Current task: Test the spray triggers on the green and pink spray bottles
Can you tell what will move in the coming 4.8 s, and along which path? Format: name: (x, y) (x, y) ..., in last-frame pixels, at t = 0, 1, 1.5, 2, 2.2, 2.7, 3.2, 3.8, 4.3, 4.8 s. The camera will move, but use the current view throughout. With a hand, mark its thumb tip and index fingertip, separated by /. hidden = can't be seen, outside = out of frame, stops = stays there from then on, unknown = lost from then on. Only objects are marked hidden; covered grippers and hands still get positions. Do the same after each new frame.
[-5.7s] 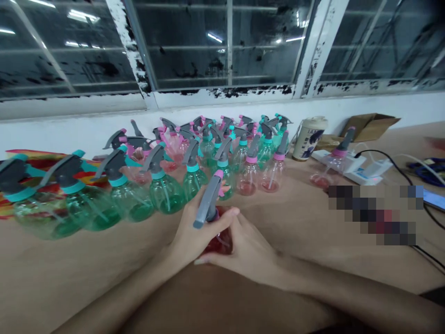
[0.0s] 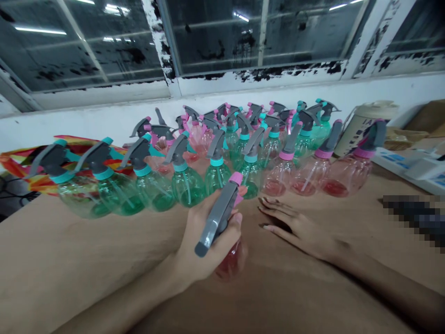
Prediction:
left hand: (236, 214)/(241, 210) (235, 215)/(242, 215) (235, 214)/(237, 214) (236, 213)/(236, 214) (235, 214)/(236, 221) (233, 216)/(239, 219) (235, 215)/(238, 214) (235, 215)/(242, 218) (235, 214)/(234, 216) unknown
right hand: (268, 230)/(259, 207) (269, 230)/(259, 207) (270, 231)/(260, 207) (270, 231)/(259, 207) (270, 230)/(259, 207) (270, 231)/(259, 208) (269, 230)/(259, 207) (270, 230)/(259, 208) (270, 230)/(260, 208) (269, 240)/(259, 208)

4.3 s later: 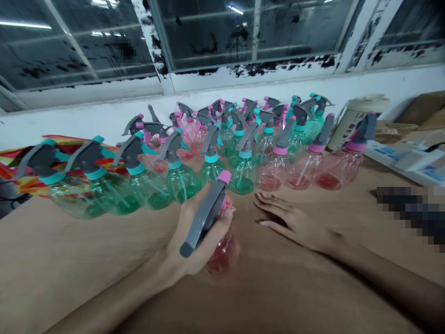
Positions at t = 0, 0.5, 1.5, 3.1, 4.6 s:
pink spray bottle: (219, 236) (220, 238) (223, 241) (384, 156) hidden
green spray bottle: (68, 190) (68, 190) (68, 190) hidden (49, 215)
right hand: (265, 225)/(255, 203) (264, 234)/(255, 204) (205, 284)/(218, 218) (376, 166)/(386, 146) (185, 302)/(186, 293)

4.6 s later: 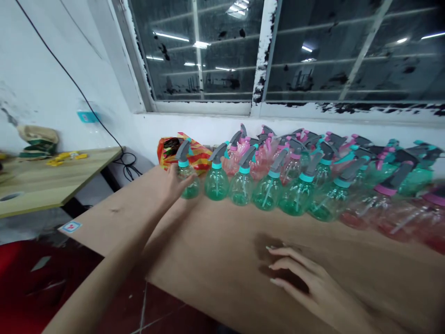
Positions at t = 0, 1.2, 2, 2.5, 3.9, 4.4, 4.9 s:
green spray bottle: (187, 177) (415, 247) (431, 224) (421, 217) (408, 214) (410, 211) (391, 214)
left hand: (194, 175)/(183, 168) (385, 258)/(348, 217) (373, 218)/(382, 207) (370, 217)/(379, 208) (359, 217)/(372, 203) (363, 214)/(372, 210) (355, 210)/(365, 195)
right hand: (279, 282)/(273, 276) (341, 290)/(328, 238) (348, 268)/(333, 226) (347, 260)/(333, 227) (347, 254)/(332, 227) stops

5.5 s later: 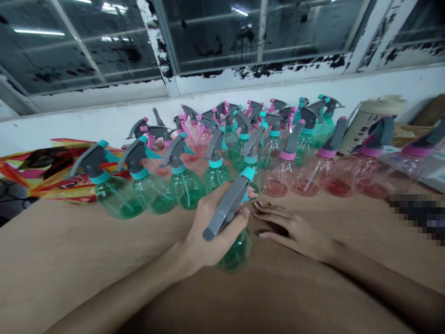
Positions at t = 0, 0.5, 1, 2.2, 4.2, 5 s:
green spray bottle: (232, 236) (230, 231) (231, 233) hidden (69, 206) (69, 206)
green spray bottle: (114, 190) (114, 190) (114, 190) (114, 190) (114, 190) (118, 203)
left hand: (247, 208)/(252, 199) (240, 207)/(252, 189) (242, 210)/(253, 190) unknown

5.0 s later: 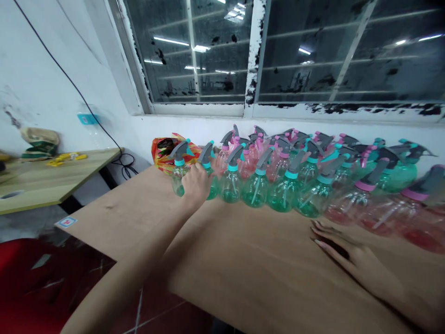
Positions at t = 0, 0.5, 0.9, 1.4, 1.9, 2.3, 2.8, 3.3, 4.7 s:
green spray bottle: (209, 179) (209, 207) (270, 255) (285, 249) (300, 242) (310, 238) stops
left hand: (212, 173)/(202, 170) (215, 204)/(201, 196) (287, 263)/(264, 233) unknown
right hand: (321, 248)/(311, 231) (322, 247)/(311, 231) (321, 243)/(311, 228) (320, 241)/(310, 225) (320, 241)/(310, 224) (321, 241)/(311, 223) stops

